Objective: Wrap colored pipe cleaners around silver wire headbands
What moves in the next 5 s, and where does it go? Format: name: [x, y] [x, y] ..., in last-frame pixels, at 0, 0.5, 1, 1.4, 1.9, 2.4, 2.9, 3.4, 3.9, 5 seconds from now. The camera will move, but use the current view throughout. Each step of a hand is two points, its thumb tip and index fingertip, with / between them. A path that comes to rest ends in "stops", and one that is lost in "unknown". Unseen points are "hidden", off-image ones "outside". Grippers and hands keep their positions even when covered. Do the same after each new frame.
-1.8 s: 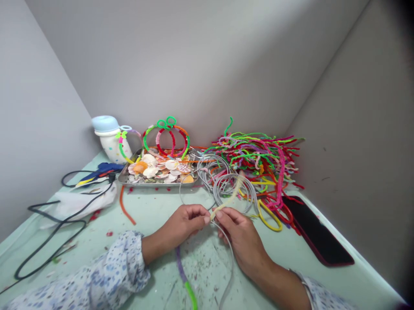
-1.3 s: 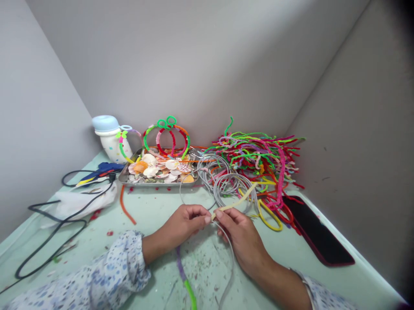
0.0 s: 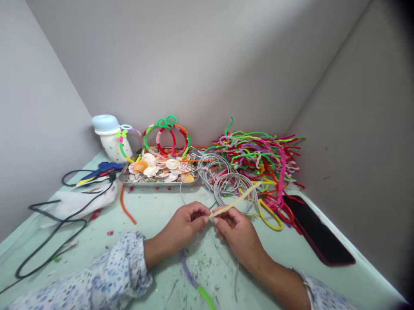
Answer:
pale yellow pipe cleaner: [237, 201] [242, 210] [233, 199] [239, 209] [238, 209] [240, 212] [237, 208] [239, 211] [239, 210] [239, 218]
left hand: [210, 219]/[211, 219] [208, 220]/[210, 221] [208, 214]/[208, 216] [206, 218]/[208, 221] [205, 221]/[209, 221] [206, 220]/[208, 221] [208, 209]/[201, 222] [210, 215]/[202, 227] [210, 217]/[202, 228] [207, 220]/[205, 226]

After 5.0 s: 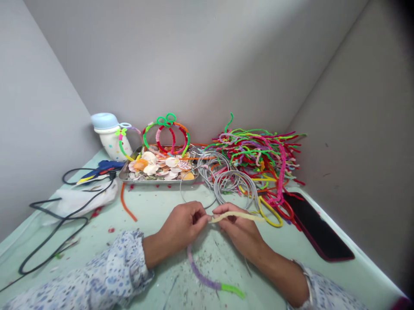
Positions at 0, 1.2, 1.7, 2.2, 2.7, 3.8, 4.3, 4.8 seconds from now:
pale yellow pipe cleaner: [239, 214] [234, 246] [233, 245] [233, 237] [232, 246] [213, 212] stops
right hand: [217, 218]/[215, 215] [216, 215]/[213, 214] [215, 215]/[213, 214] [220, 208]/[216, 206] [219, 206]/[212, 208] [219, 209]/[215, 202] [218, 213]/[215, 202] [219, 212]/[216, 202]

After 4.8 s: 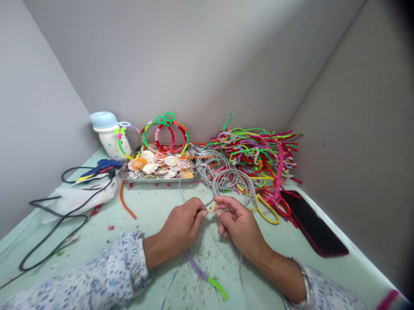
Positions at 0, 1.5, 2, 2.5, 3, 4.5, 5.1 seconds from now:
silver wire headband partly wrapped in green, purple and pink: [192, 263] [190, 264] [189, 261] [183, 263] [182, 262] [175, 263] [176, 263]
pale yellow pipe cleaner: [211, 208] [212, 208] [212, 204] [223, 193] [225, 194] [235, 210] [239, 221]
left hand: [204, 212]/[205, 217] [206, 214]/[208, 217] [206, 211]/[211, 216] [206, 212]/[211, 215] [207, 213]/[210, 218] [210, 217]/[209, 224] [210, 220]/[208, 221]
right hand: [217, 210]/[214, 200] [216, 213]/[212, 198] [217, 212]/[216, 192] [215, 212]/[216, 213] [213, 215]/[212, 214] [216, 214]/[214, 216] [211, 215]/[213, 223]

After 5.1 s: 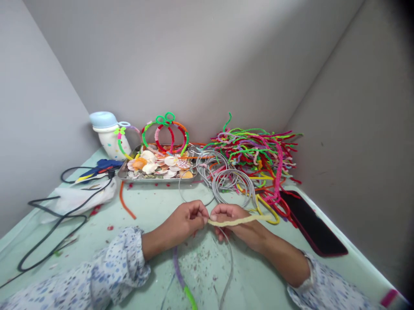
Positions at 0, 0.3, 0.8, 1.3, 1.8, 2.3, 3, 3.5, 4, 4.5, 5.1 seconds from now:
silver wire headband partly wrapped in green, purple and pink: [176, 263] [179, 262] [181, 263] [179, 264] [179, 264] [179, 264] [182, 264] [183, 267] [185, 270] stops
pale yellow pipe cleaner: [238, 221] [236, 210] [230, 196] [232, 194] [236, 228] [222, 258] [232, 252] [225, 255] [224, 253] [223, 251] [225, 250]
right hand: [210, 215]/[213, 223] [213, 218]/[212, 216] [212, 212]/[214, 215] [214, 213]/[214, 215] [220, 227]/[214, 229] [220, 228]/[213, 231] [216, 218]/[215, 219] stops

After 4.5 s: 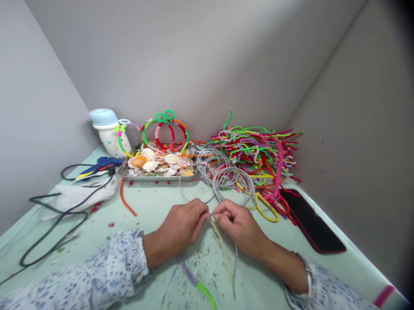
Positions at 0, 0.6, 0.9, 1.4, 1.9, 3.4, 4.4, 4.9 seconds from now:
silver wire headband partly wrapped in green, purple and pink: [185, 268] [184, 268] [184, 263] [183, 262] [184, 264] [187, 257] [185, 267] [186, 268]
pale yellow pipe cleaner: [223, 248] [224, 247] [225, 244] [225, 242] [233, 241] [219, 203] [225, 194] [227, 192]
right hand: [217, 216]/[217, 220] [216, 216]/[217, 220] [217, 213]/[218, 217] [212, 211]/[210, 208] [214, 215]/[210, 213] [229, 199]/[229, 205] [216, 204]/[219, 216] [216, 205]/[220, 217]

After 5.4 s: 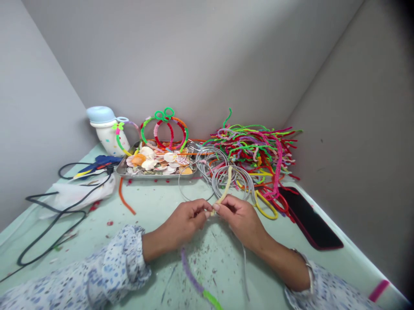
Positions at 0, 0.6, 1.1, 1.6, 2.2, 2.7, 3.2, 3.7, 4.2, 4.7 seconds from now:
pale yellow pipe cleaner: [226, 189] [223, 196] [223, 192] [223, 199] [224, 200] [226, 231] [231, 227] [233, 236] [225, 241] [228, 243]
left hand: [211, 213]/[212, 217] [209, 212]/[209, 220] [207, 208]/[209, 213] [207, 214]/[209, 213] [209, 214]/[211, 214] [205, 218]/[211, 220] [210, 205]/[207, 215] [212, 209]/[207, 216] [209, 213]/[207, 218] [208, 214]/[208, 218]
right hand: [216, 204]/[217, 212] [213, 210]/[212, 216] [216, 211]/[211, 209] [217, 213]/[213, 214] [217, 215]/[215, 214] [216, 215]/[214, 216] [214, 212]/[212, 213] [214, 212]/[213, 212] [215, 214]/[214, 211] [216, 215]/[214, 212]

